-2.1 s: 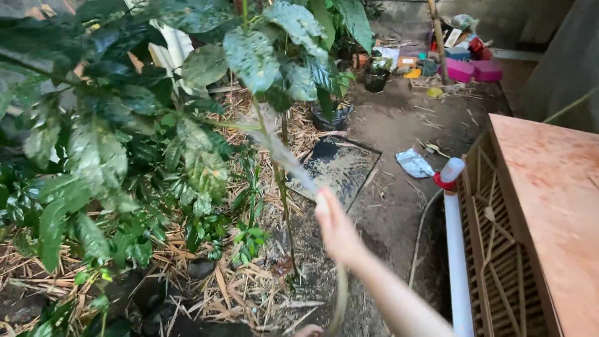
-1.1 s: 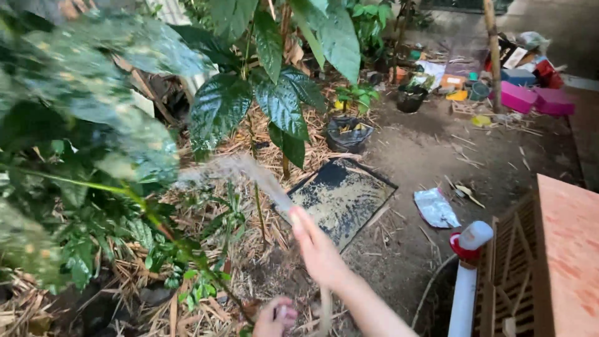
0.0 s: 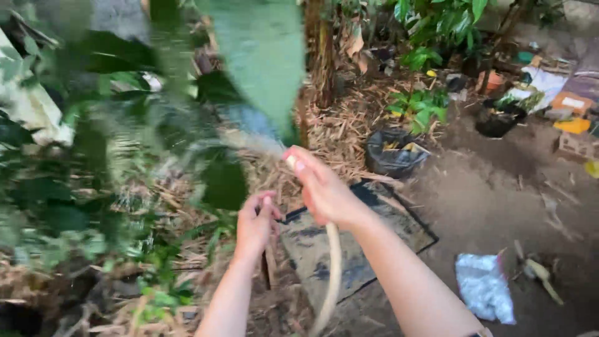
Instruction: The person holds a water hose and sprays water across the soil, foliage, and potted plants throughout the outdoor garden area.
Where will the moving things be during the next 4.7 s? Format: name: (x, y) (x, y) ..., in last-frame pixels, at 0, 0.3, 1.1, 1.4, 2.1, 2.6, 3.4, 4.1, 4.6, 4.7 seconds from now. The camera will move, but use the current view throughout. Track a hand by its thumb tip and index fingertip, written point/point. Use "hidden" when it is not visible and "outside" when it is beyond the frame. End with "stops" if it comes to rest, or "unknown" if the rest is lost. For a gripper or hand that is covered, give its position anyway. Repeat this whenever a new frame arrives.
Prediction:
beige garden hose: (334, 262) (380, 238) (474, 173) (496, 143) (521, 104) (491, 100) outside outside outside outside
thin dark stick: (265, 262) (295, 246) (377, 157) (376, 137) (430, 100) (428, 145) (484, 88) (529, 61) (555, 18) (557, 15)
left hand: (269, 200)/(274, 196) (298, 185)/(303, 182) (366, 111)/(365, 107) (363, 98)/(360, 96) (424, 62)/(421, 60) (414, 113)/(412, 112) (487, 78)/(485, 78) (525, 28)/(524, 29) outside outside
right hand: (297, 164)/(284, 158) (348, 142)/(333, 136) (448, 94)/(431, 97) (460, 93)/(444, 93) (494, 58)/(478, 59) (494, 95)/(482, 99) outside outside outside outside

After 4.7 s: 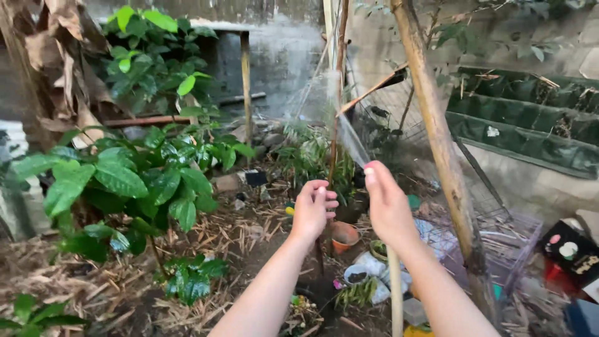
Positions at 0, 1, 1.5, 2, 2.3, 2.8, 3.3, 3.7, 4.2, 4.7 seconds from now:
beige garden hose: (395, 286) outside outside outside outside hidden hidden outside outside outside
thin dark stick: (318, 248) (87, 322) outside outside outside hidden hidden hidden hidden hidden
left hand: (321, 189)/(326, 185) (28, 254)/(36, 242) outside outside unknown
right hand: (375, 173)/(374, 165) (39, 232)/(34, 215) outside outside unknown

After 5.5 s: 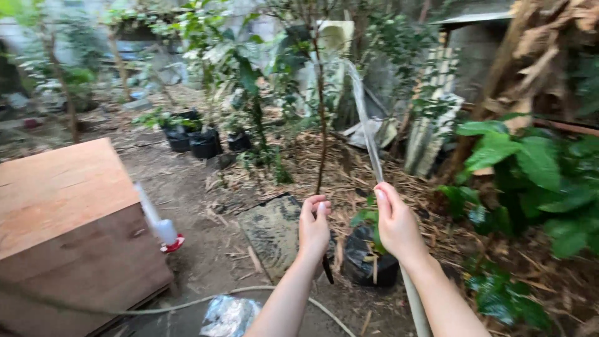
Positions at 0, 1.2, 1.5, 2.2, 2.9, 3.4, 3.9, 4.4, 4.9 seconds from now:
beige garden hose: (414, 300) outside outside outside outside outside outside outside outside
thin dark stick: (326, 265) (518, 307) (535, 325) (550, 319) (542, 322) (540, 303) (542, 282) (508, 272) (462, 280)
left hand: (322, 203)/(325, 199) (537, 239)/(538, 236) (555, 257)/(557, 255) (563, 252)/(568, 252) (549, 270)/(550, 267) (506, 260)/(512, 260) (487, 237)/(516, 244) (463, 232)/(488, 236) (455, 258)/(447, 249)
right hand: (382, 193)/(382, 186) outside outside outside outside outside outside outside outside

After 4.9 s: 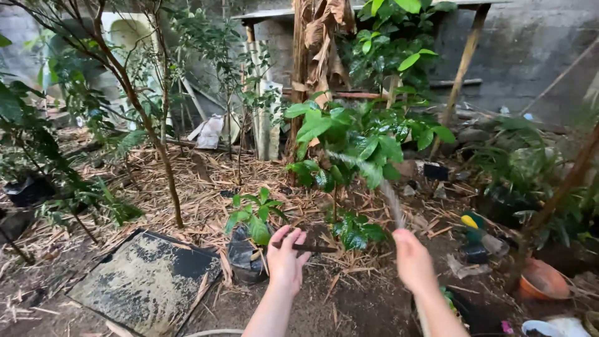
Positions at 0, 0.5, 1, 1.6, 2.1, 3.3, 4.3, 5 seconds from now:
beige garden hose: (421, 316) (296, 278) (273, 268) (269, 312) (262, 272) (234, 264) (244, 250) (279, 265)
thin dark stick: (304, 248) (257, 263) (218, 270) (184, 237) (147, 224) (86, 202) (86, 186) (122, 186)
left hand: (293, 233)/(286, 227) (244, 253)/(248, 245) (200, 267)/(206, 262) (156, 246)/(168, 238) (123, 225)/(131, 220) (56, 193)/(67, 187) (69, 181)/(66, 171) (107, 178)/(111, 172)
right hand: (392, 238)/(389, 232) (295, 278)/(294, 275) (268, 273)/(267, 269) (207, 221)/(206, 213) (172, 167)/(172, 164) (134, 153)/(132, 151) (143, 135)/(141, 133) (198, 141)/(199, 137)

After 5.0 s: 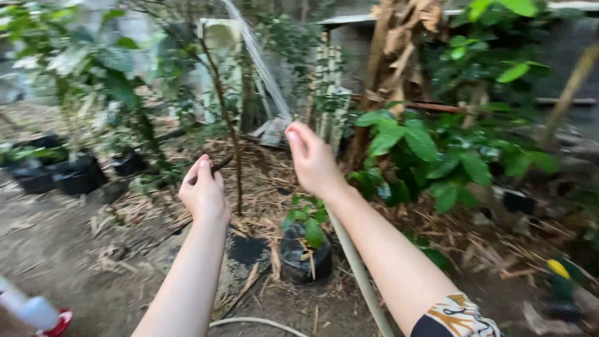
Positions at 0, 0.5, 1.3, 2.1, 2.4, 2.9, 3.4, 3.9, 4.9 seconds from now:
beige garden hose: (356, 267) (436, 296) outside outside outside outside outside outside outside
thin dark stick: (213, 168) (309, 168) (404, 249) (374, 286) (389, 313) outside outside (545, 321) outside
left hand: (204, 160)/(207, 156) (308, 165)/(305, 159) (386, 244)/(393, 246) (351, 285)/(359, 285) (363, 308)/(372, 310) (387, 333)/(397, 336) outside (519, 305)/(534, 312) (597, 212)/outside
right hand: (293, 134)/(291, 130) (387, 155)/(383, 152) (521, 271)/(515, 263) (447, 323)/(439, 315) outside/(441, 330) outside outside outside outside

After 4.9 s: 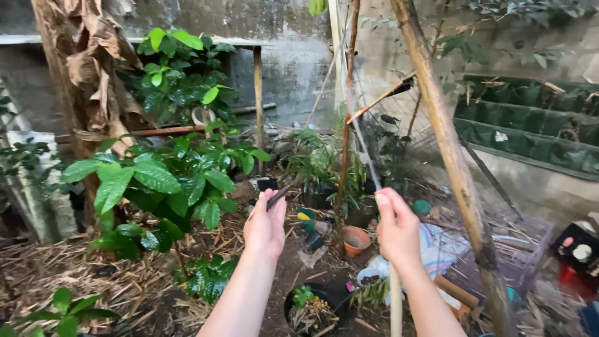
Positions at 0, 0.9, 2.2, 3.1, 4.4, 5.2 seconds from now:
beige garden hose: (395, 300) (302, 314) outside outside outside outside
thin dark stick: (278, 196) (161, 198) outside outside outside outside
left hand: (260, 196)/(270, 192) (125, 213)/(138, 202) outside unknown
right hand: (387, 196)/(381, 194) (270, 190)/(263, 185) unknown

